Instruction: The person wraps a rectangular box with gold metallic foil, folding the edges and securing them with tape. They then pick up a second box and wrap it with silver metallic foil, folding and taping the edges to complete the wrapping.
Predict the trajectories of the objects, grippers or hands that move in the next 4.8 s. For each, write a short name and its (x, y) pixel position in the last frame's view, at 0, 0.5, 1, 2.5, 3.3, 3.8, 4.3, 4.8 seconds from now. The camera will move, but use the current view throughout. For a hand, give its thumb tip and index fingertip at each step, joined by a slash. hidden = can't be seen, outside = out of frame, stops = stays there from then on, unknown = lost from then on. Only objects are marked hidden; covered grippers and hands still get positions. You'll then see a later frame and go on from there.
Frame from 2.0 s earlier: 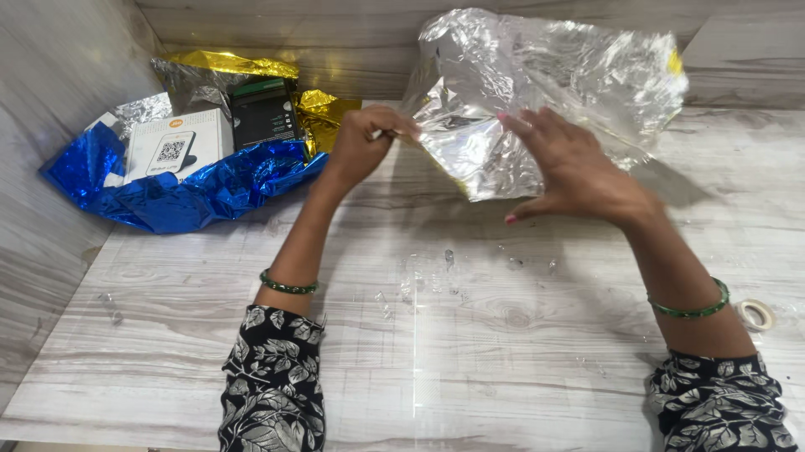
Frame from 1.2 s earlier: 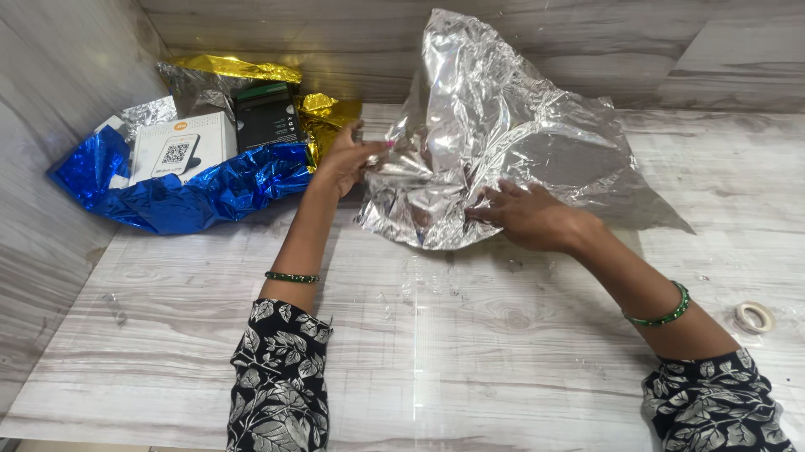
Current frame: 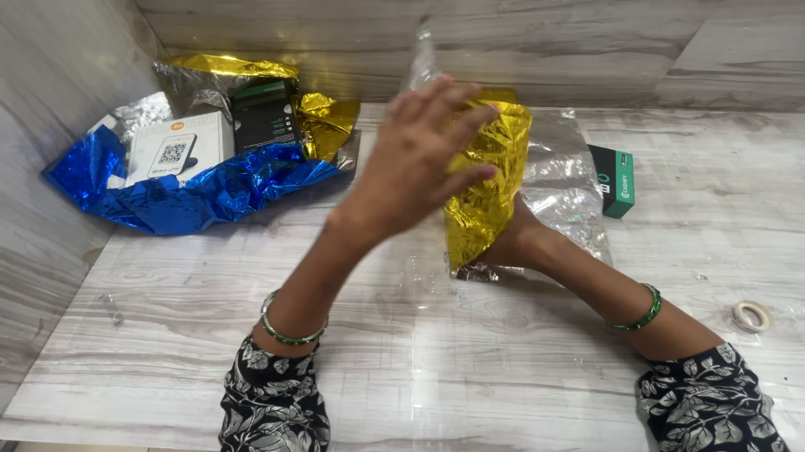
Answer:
gold and silver foil sheet: (509, 182) (518, 188) (445, 192) (432, 212) (457, 243) (459, 255) (457, 256) (460, 250)
black and green 'Be the Change' box: (611, 178) (611, 178) (611, 178) (561, 164) (488, 189) (449, 230) (444, 223) (444, 223)
left hand: (491, 177)/(488, 111) (501, 221)/(485, 102) (327, 155)/(357, 124) (380, 231)/(414, 167) (419, 176)/(416, 136) (388, 156)/(394, 146) (391, 137)/(400, 133) (400, 184)/(384, 134)
right hand: (458, 246)/(451, 216) (444, 269)/(448, 252) (434, 237)/(429, 192) (582, 210)/(573, 135) (535, 231)/(498, 148) (496, 267)/(448, 194) (498, 189)/(489, 140) (511, 180)/(525, 150)

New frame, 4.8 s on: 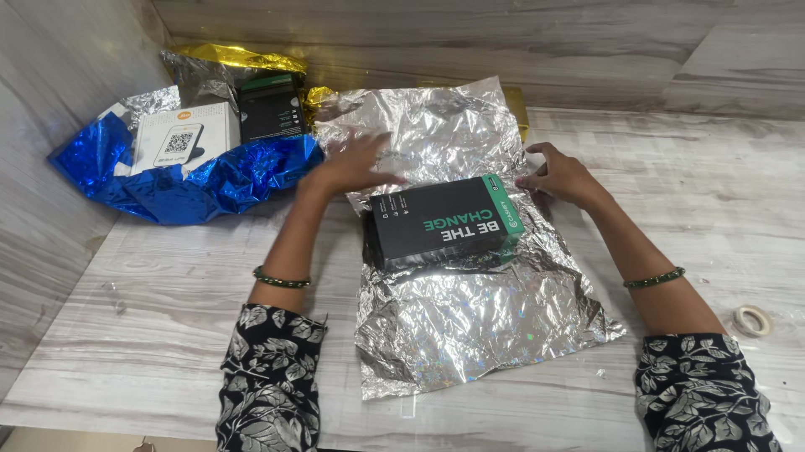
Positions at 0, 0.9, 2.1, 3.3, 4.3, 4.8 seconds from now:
gold and silver foil sheet: (463, 251) (472, 251) (464, 264) (472, 185) (452, 182) (454, 183)
left hand: (404, 182)/(390, 132) (395, 190)/(391, 142) (389, 249)/(407, 175) (379, 192)/(377, 188) (351, 181)/(353, 188) (383, 192)/(378, 168)
right hand: (516, 183)/(531, 153) (490, 226)/(481, 175) (472, 328)/(460, 297) (555, 226)/(542, 155) (543, 190)/(544, 190) (542, 188)/(544, 185)

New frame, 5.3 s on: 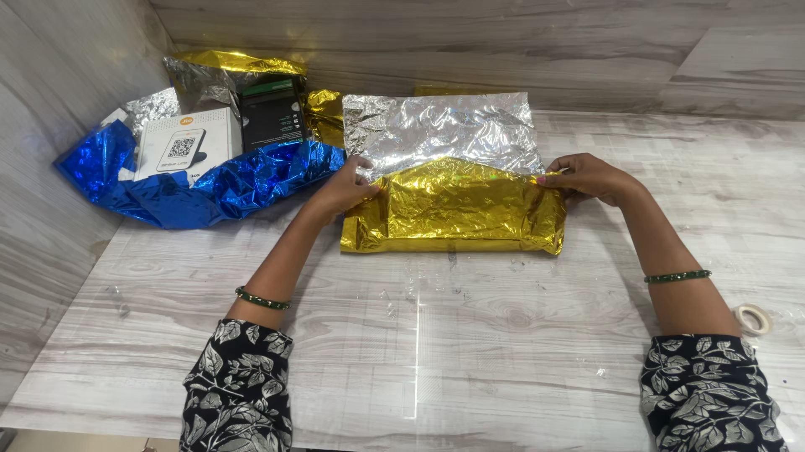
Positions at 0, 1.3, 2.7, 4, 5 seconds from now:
left hand: (378, 192)/(367, 170) (486, 217)/(475, 176) (479, 210)/(473, 177) (374, 193)/(360, 173) (469, 202)/(445, 169)
right hand: (539, 181)/(547, 184) (551, 175)/(543, 168) (531, 200)/(531, 173) (449, 209)/(464, 170) (454, 211)/(469, 171)

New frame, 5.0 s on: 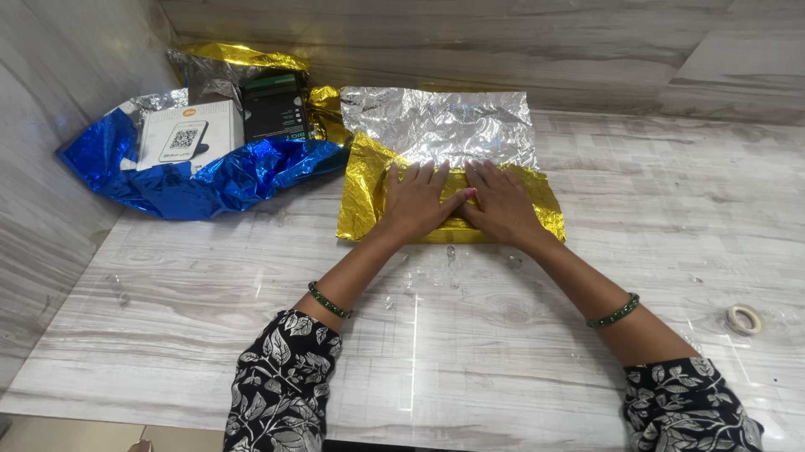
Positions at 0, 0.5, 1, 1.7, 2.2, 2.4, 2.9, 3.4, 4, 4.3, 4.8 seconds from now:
left hand: (470, 194)/(445, 160) (431, 187)/(409, 160) (384, 157)/(378, 124) (464, 210)/(447, 167) (464, 207)/(445, 165) (465, 206)/(446, 164) (457, 204)/(435, 165) (401, 174)/(377, 179) (434, 142)/(421, 132) (443, 174)/(419, 176) (437, 174)/(416, 170)
right hand: (454, 202)/(469, 163) (455, 202)/(474, 163) (457, 202)/(475, 164) (462, 201)/(479, 160) (545, 190)/(565, 149) (540, 160)/(561, 121) (458, 184)/(459, 170) (460, 172)/(472, 179) (458, 171)/(471, 175) (464, 171)/(476, 178) (559, 162)/(568, 164)

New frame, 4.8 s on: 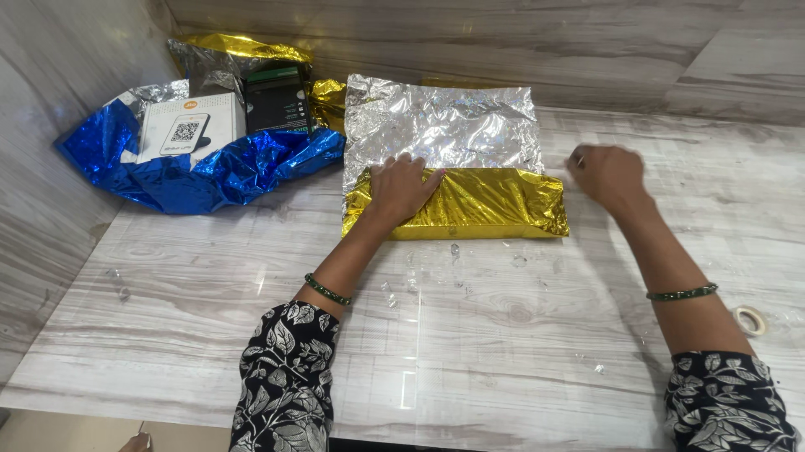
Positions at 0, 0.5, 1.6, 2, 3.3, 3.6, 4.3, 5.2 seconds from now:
gold and silver foil sheet: (448, 164) (447, 161) (448, 163) (455, 175) (458, 205) (458, 205) (458, 207) (463, 198)
left hand: (442, 173)/(421, 168) (440, 169)/(419, 174) (363, 101)/(353, 91) (368, 120)/(374, 128) (403, 229)/(410, 229) (408, 229)/(418, 217) (406, 226)/(420, 216) (480, 209)/(472, 137)
right hand: (565, 163)/(575, 165) (447, 177)/(453, 169) (449, 177)/(461, 172) (449, 177)/(458, 155) (516, 229)/(528, 185) (538, 230)/(536, 228) (463, 225)/(464, 185) (448, 228)/(447, 179)

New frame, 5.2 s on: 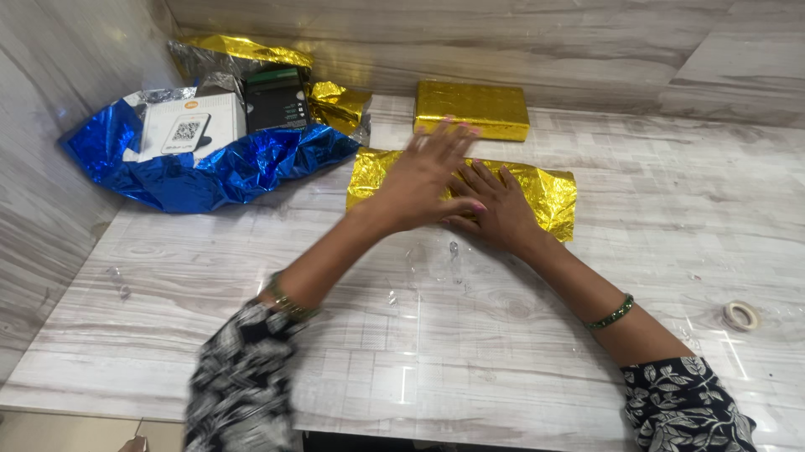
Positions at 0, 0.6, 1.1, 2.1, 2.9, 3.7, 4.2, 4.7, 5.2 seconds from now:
gold and silver foil sheet: (462, 193) (459, 191) (461, 191) (459, 193) (460, 186) (459, 188) (459, 185) (457, 190) (481, 179)
left hand: (478, 204)/(470, 133) (476, 226)/(467, 155) (474, 226)/(466, 156) (473, 226)/(465, 158) (452, 231)/(447, 150) (464, 220)/(455, 136) (457, 227)/(449, 158) (458, 227)/(450, 155) (455, 181)/(480, 150)
right hand: (447, 223)/(446, 175) (518, 203)/(519, 170) (559, 191)/(556, 145) (595, 157)/(594, 152) (466, 225)/(471, 165) (463, 228)/(470, 165) (464, 232)/(467, 164) (486, 232)/(469, 154) (506, 184)/(492, 150)

